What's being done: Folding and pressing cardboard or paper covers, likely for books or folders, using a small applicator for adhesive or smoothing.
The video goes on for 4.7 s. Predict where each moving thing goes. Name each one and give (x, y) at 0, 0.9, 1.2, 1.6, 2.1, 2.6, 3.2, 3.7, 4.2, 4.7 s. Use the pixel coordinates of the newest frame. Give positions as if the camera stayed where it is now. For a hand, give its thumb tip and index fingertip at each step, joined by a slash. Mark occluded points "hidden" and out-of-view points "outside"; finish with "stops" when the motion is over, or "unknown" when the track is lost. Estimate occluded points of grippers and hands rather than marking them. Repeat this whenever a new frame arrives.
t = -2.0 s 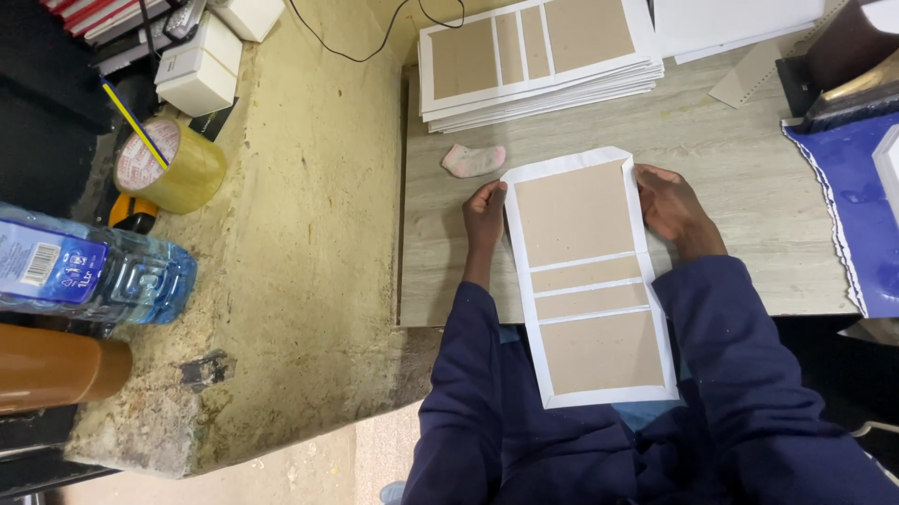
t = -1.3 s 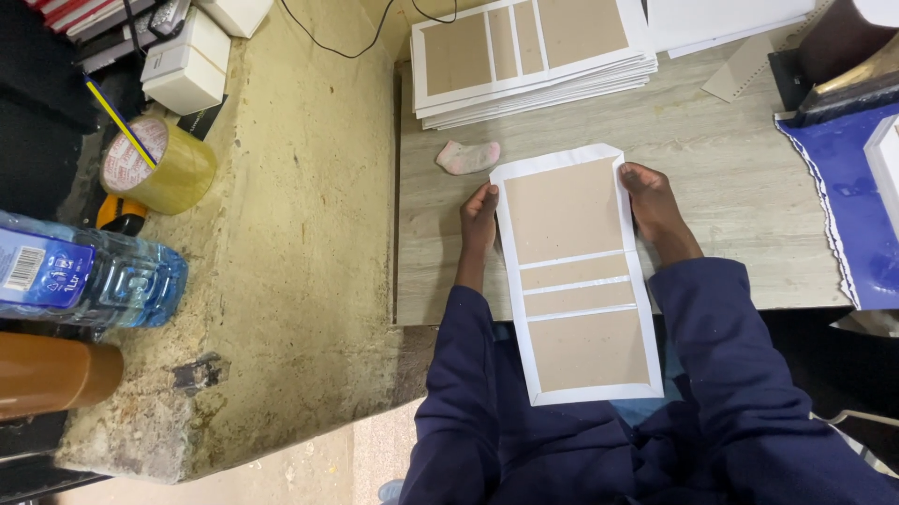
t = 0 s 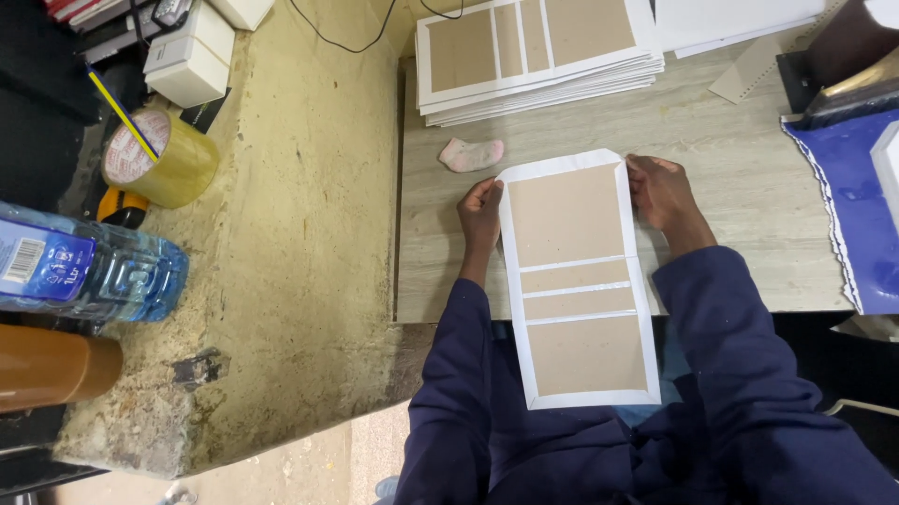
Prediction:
left hand: (499, 183)/(498, 177) (487, 187)/(490, 182) (492, 185)/(496, 186) (499, 183)/(500, 182) (494, 194)/(498, 190) (499, 189)/(500, 184) (508, 223)/(502, 212) (513, 222)/(513, 198) (516, 218)/(520, 214) (527, 216)/(522, 192)
right hand: (629, 159)/(623, 166) (622, 164)/(617, 178) (622, 163)/(617, 176) (624, 163)/(617, 175) (610, 174)/(601, 182) (515, 211)/(522, 178) (513, 213)/(521, 204) (522, 213)/(521, 209) (525, 218)/(547, 183) (533, 212)/(552, 192)

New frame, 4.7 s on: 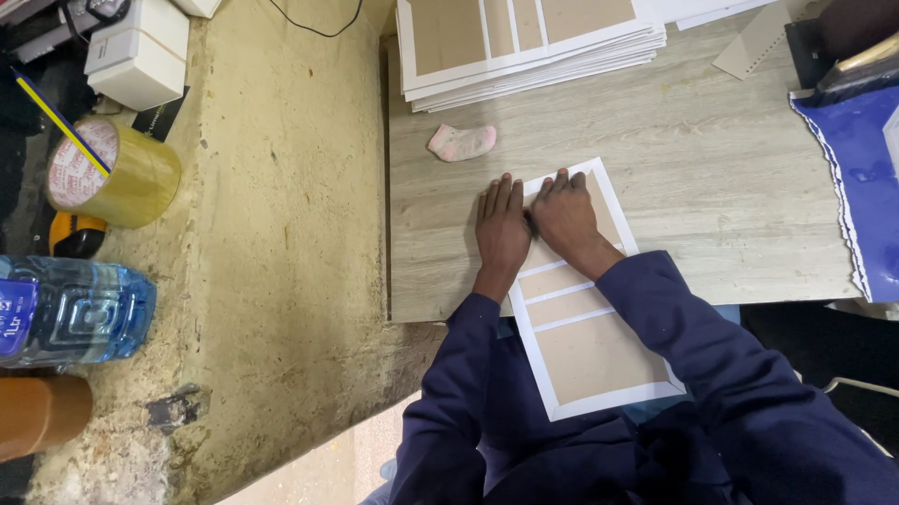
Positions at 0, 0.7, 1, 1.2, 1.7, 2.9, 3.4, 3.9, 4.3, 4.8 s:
flat white paper-wrapped cardboard cover: (576, 283) (576, 281) (574, 280) (576, 281) (581, 278) (579, 281) (573, 282) (578, 294) (414, 226) (547, 196)
small pink and white sock: (462, 142) (462, 142) (462, 142) (454, 143) (536, 157) (681, 112) (679, 118) (675, 119) (677, 120) (696, 113)
left hand: (523, 209)/(518, 183) (514, 206)/(509, 180) (520, 212)/(511, 188) (516, 214)/(514, 200) (514, 210)/(519, 202) (485, 218)/(497, 210) (501, 330)/(499, 325) (528, 293)/(519, 321) (461, 325)/(466, 346) (551, 271)/(581, 250)
right hand: (530, 205)/(549, 182) (531, 208)/(530, 194) (516, 195)/(520, 198) (486, 165)/(462, 143) (548, 178)/(543, 178) (673, 138)/(676, 134) (668, 140)/(674, 145) (667, 147)/(667, 141) (670, 149)/(671, 149) (708, 129)/(710, 131)

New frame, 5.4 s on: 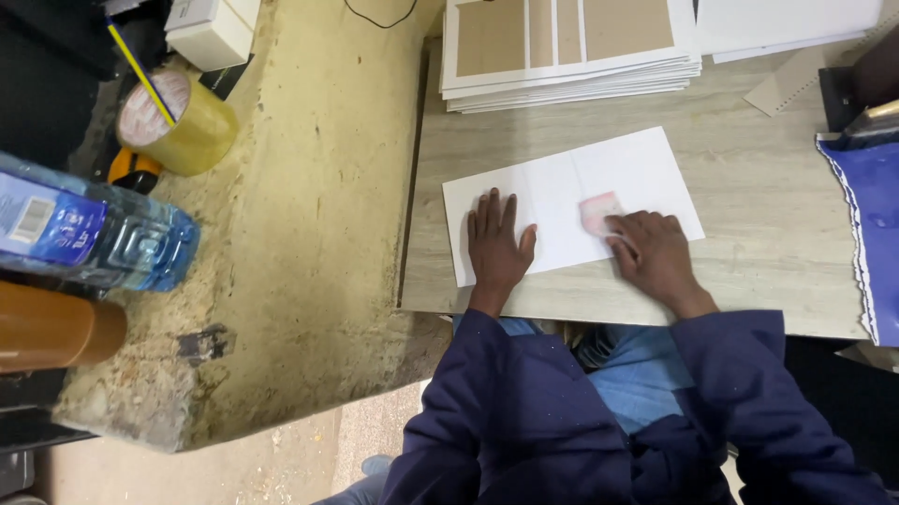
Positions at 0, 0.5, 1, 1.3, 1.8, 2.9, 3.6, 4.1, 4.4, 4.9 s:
small pink and white sock: (601, 215) (582, 195) (572, 154) (592, 211) (586, 186) (560, 206) (552, 221) (516, 172) (508, 195) (524, 179)
left hand: (533, 225)/(514, 198) (532, 225)/(514, 198) (514, 219)/(515, 200) (533, 218)/(510, 196) (527, 231)/(510, 201) (524, 230)/(509, 203) (521, 225)/(486, 201) (503, 228)/(498, 203) (477, 226)/(481, 202) (483, 228)/(489, 207)
right hand: (612, 241)/(611, 222) (593, 216)/(582, 209) (578, 175)/(573, 170) (599, 237)/(592, 226) (588, 207)/(582, 202) (566, 223)/(560, 220) (555, 240)/(560, 243) (510, 184)/(526, 188) (509, 207)/(517, 208) (528, 192)/(531, 195)

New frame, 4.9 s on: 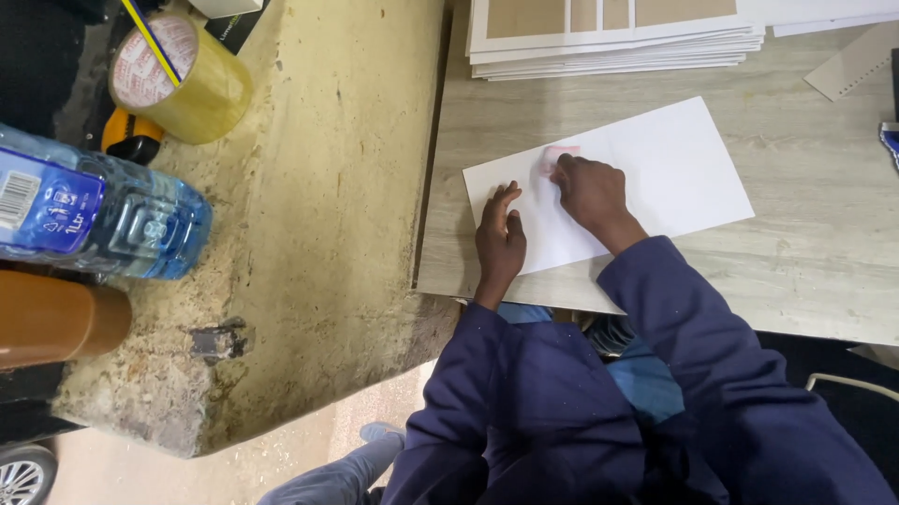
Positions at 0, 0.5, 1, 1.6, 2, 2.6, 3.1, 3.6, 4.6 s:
small pink and white sock: (558, 161) (548, 175) (586, 205) (568, 133) (735, 115) (629, 120) (648, 117) (724, 122) (720, 123)
left hand: (511, 213)/(520, 191) (525, 219)/(526, 191) (527, 217)/(527, 190) (532, 216)/(531, 189) (534, 214)/(534, 189) (533, 213)/(532, 186) (533, 215)/(520, 187) (532, 217)/(511, 188) (498, 214)/(510, 194)
right hand: (561, 175)/(563, 178) (557, 188)/(556, 194) (596, 226)/(594, 228) (576, 147)/(577, 149) (733, 123)/(741, 125) (629, 135)/(637, 131) (646, 131)/(657, 133) (715, 134)/(728, 142) (712, 135)/(727, 138)

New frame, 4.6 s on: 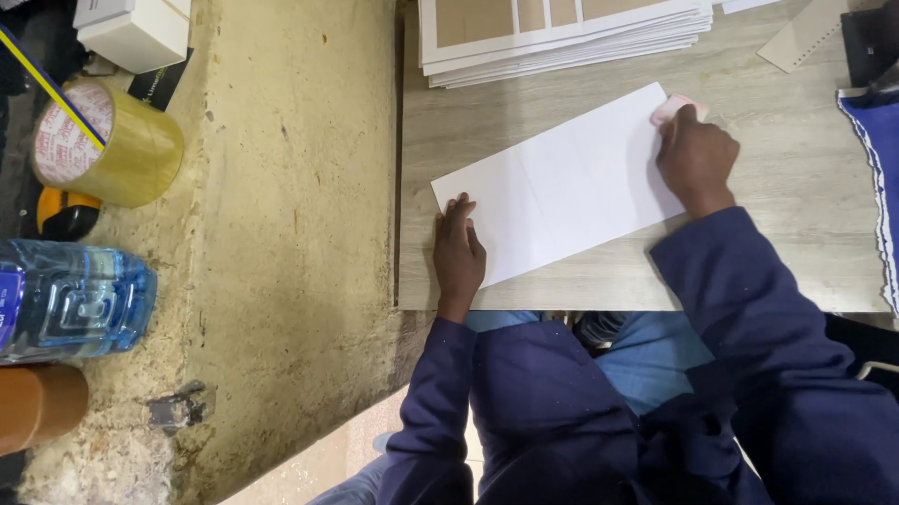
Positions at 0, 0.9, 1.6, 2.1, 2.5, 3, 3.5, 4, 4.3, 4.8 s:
flat white paper-wrapped cardboard cover: (570, 185) (574, 192) (772, 126) (648, 11) (553, 13) outside (562, 8) stops
small pink and white sock: (676, 111) (430, 238) (439, 252) (456, 241) (451, 232) (453, 228) (462, 234) (471, 238) stops
left hand: (466, 226)/(475, 205) (435, 233)/(433, 228) (432, 235)/(437, 250) (455, 228)/(452, 244) (454, 223)/(446, 247) (456, 221)/(451, 240) (462, 226)/(456, 242) (467, 230)/(459, 247) stops
right hand: (670, 124)/(685, 124) (494, 283)/(503, 234) (818, 174)/(819, 169) (601, 65)/(578, 48) (500, 81)/(473, 75) (505, 36)/(513, 9) (778, 3)/(753, 11) outside/(749, 3) outside outside

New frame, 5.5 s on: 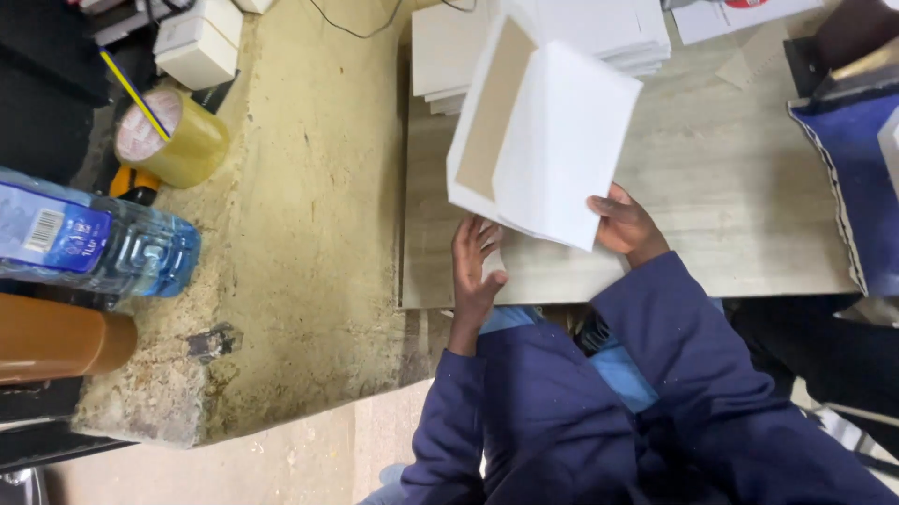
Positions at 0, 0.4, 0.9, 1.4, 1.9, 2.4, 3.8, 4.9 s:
folded cardboard cover with loose white flaps: (545, 129) (451, 227) (389, 277) (409, 275) (506, 238) (511, 237) (527, 234) (522, 246)
left hand: (504, 274)/(467, 219) (425, 259)/(413, 271) (367, 335)/(332, 334) (398, 312)/(368, 323) (518, 296)/(498, 277) (510, 308)/(496, 283) (504, 290)/(505, 277) (471, 309)/(493, 310)
right hand: (591, 202)/(574, 173) (554, 269)/(521, 249) (487, 252)/(467, 230) (526, 193)/(526, 165) (563, 291)/(546, 232) (533, 331)/(538, 255) (571, 302)/(572, 307) (608, 298)/(605, 301)

